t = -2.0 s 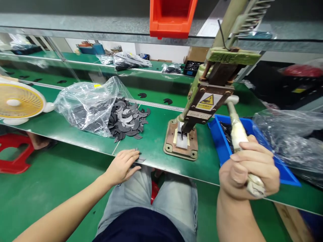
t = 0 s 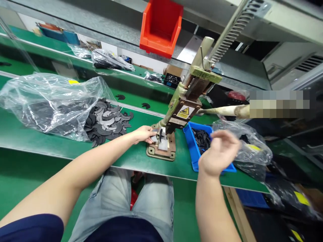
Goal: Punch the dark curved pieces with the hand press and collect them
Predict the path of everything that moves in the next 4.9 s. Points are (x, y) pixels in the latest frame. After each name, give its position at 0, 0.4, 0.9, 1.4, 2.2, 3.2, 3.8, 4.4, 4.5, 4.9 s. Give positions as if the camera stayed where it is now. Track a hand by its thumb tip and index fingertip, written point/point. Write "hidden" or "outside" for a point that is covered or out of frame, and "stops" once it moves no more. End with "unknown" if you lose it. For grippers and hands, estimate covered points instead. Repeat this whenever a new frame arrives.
dark crescent piece: (154, 134) (150, 153) (152, 162) (164, 164) (194, 172) hidden hidden (202, 122) stops
black clip with crescent attached: (160, 136) (159, 156) (156, 164) (164, 165) (187, 172) hidden hidden (202, 122) stops
thin black plastic clip: hidden hidden hidden hidden hidden hidden hidden (194, 158) (180, 165) (170, 172)
left hand: (160, 133)/(153, 134) (159, 152)/(149, 153) (158, 156)/(149, 155) (160, 158)/(148, 163) (158, 160)/(153, 164) (149, 161)/(145, 164) (150, 163)/(145, 165) (158, 163)/(157, 160) (163, 166)/(164, 159) (162, 174)/(165, 167)
right hand: (216, 137)/(223, 131) (155, 155)/(157, 154) (157, 163)/(157, 158) (159, 166)/(156, 163) (176, 163)/(174, 162) (204, 137)/(207, 136) (203, 155)/(205, 152) (196, 163)/(192, 166) (186, 169)/(182, 174) (174, 174)/(173, 181)

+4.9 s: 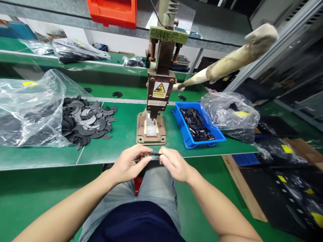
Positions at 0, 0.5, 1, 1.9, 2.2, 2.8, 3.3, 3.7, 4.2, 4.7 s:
cream hand press lever: (226, 65) (226, 65) (226, 65) (195, 109) (186, 117) stops
thin black plastic clip: (154, 155) (151, 156) (151, 156) (151, 122) stops
dark crescent piece: hidden hidden hidden hidden hidden (96, 137) (120, 154) (141, 123) (148, 122) (148, 121)
left hand: (149, 159)/(152, 151) (148, 159)/(151, 154) (153, 160)/(150, 157) (148, 124)/(151, 124) (139, 122)/(143, 121) (114, 148)/(116, 139) (119, 163)/(129, 160) (144, 122)/(138, 125) (152, 122)/(148, 121) (153, 123)/(149, 121)
right hand: (161, 156)/(162, 163) (158, 156)/(160, 163) (154, 160)/(157, 161) (196, 118)/(200, 129) (183, 136)/(185, 142) stops

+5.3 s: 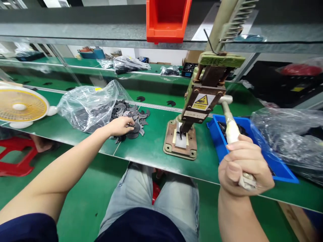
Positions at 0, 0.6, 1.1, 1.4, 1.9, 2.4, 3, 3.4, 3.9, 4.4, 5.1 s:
cream hand press lever: (234, 136) (233, 135) (234, 134) (234, 135) (234, 136) (235, 137) (234, 136) (233, 136) (234, 136) (250, 131) outside
thin black plastic clip: (181, 133) (181, 133) (181, 133) (181, 133) (181, 133) (181, 133) (181, 133) (181, 133) (181, 133) (181, 133) (179, 152)
dark crescent piece: (181, 134) (181, 134) (181, 134) (181, 134) (181, 134) (181, 134) (181, 134) (181, 134) (181, 134) (181, 134) (178, 154)
dark crescent piece: hidden hidden hidden (143, 120) (159, 124) (175, 132) (175, 131) (175, 132) (175, 131) (174, 132) (165, 148)
left hand: (134, 128)/(135, 125) (135, 127)/(142, 125) (133, 129)/(141, 126) (134, 128)/(141, 126) (163, 126)/(157, 126) (180, 130)/(173, 131) (181, 132)/(171, 131) (182, 133)/(175, 133) (180, 133)/(174, 132) (180, 133)/(175, 133) (175, 149)/(163, 149)
right hand: (228, 161)/(231, 168) (229, 160)/(231, 167) (229, 161)/(231, 167) (228, 159)/(231, 168) (229, 161)/(232, 168) (230, 162)/(232, 169) (232, 161)/(233, 169) (229, 162)/(231, 169) (232, 162)/(233, 169) (268, 147)/(267, 147) (170, 153)/(173, 150)

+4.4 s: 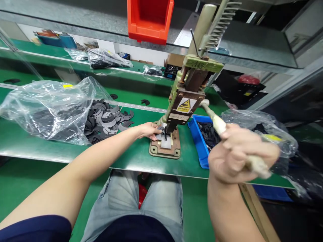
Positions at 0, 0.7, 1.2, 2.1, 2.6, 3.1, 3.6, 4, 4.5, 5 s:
cream hand press lever: (226, 133) (276, 99) stops
thin black plastic clip: (166, 134) (164, 153) (165, 161) (161, 164) (180, 148) (211, 103) (208, 107) (206, 110) (204, 113) (204, 113)
dark crescent piece: (166, 134) (164, 155) (162, 160) (158, 166) (176, 150) (211, 103) (208, 107) (206, 110) (204, 113) (204, 113)
dark crescent piece: (159, 133) (152, 152) (153, 160) (158, 161) (179, 151) (211, 103) (208, 107) (206, 110) (204, 113) (204, 113)
left hand: (165, 133)/(159, 133) (161, 152)/(150, 152) (164, 159)/(153, 159) (162, 160)/(156, 159) (151, 155)/(145, 159) (149, 161)/(146, 164) (147, 161)/(142, 165) stops
right hand: (239, 148)/(237, 147) (157, 155)/(159, 152) (159, 162)/(159, 158) (164, 169)/(161, 166) (185, 148)/(183, 147) (212, 98)/(215, 96) (212, 123)/(214, 121) (207, 149)/(209, 146) (216, 146)/(218, 145) (219, 148)/(221, 148)

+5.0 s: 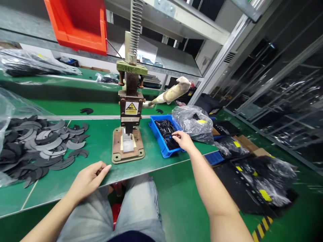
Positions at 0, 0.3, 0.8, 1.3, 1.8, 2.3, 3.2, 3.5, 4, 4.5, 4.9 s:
cream hand press lever: (170, 95) (170, 95) (170, 95) (170, 95) (170, 95) (170, 95) (170, 95) (170, 95) (163, 103) (152, 126) (151, 126)
thin black plastic clip: hidden hidden hidden (170, 135) (171, 136) (148, 157) (129, 165) (120, 138) (126, 136) stops
left hand: (109, 169)/(105, 174) (109, 169)/(105, 174) (110, 168)/(105, 174) (144, 159)/(142, 159) (165, 146)/(164, 143) (149, 160)/(149, 158) (123, 170)/(127, 167) (117, 139)/(119, 138) (122, 138)/(126, 138) (112, 137)/(117, 135) (74, 154)/(79, 147)
right hand: (171, 136)/(173, 135) (172, 136)/(173, 135) (166, 135)/(167, 133) (171, 136)/(170, 133) (176, 136)/(174, 135) (154, 155)/(149, 154) (134, 162)/(134, 162) (172, 112)/(173, 102) (164, 98)/(166, 108) (152, 145)/(155, 150) (151, 144)/(154, 149)

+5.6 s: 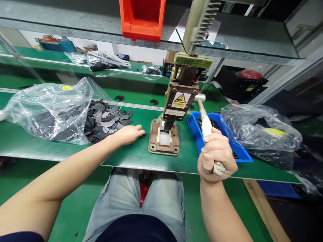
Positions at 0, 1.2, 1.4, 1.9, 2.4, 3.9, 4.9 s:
cream hand press lever: (207, 129) (210, 130) (210, 129) (207, 130) (205, 129) (207, 130) (255, 96)
dark crescent piece: (141, 132) (162, 131) stops
dark crescent piece: hidden hidden hidden (123, 125) (116, 138) (159, 129) (157, 130)
left hand: (141, 135)/(144, 135) (167, 131)/(164, 128) (169, 132)/(166, 129) (120, 121)/(118, 121) (116, 141)/(116, 135) (162, 128)/(157, 129) (163, 130)/(155, 130)
right hand: (204, 154)/(205, 159) (208, 154)/(207, 160) (207, 154)/(206, 159) (204, 154)/(207, 158) (205, 155)/(209, 157) (206, 153)/(207, 159) (249, 114)/(282, 83)

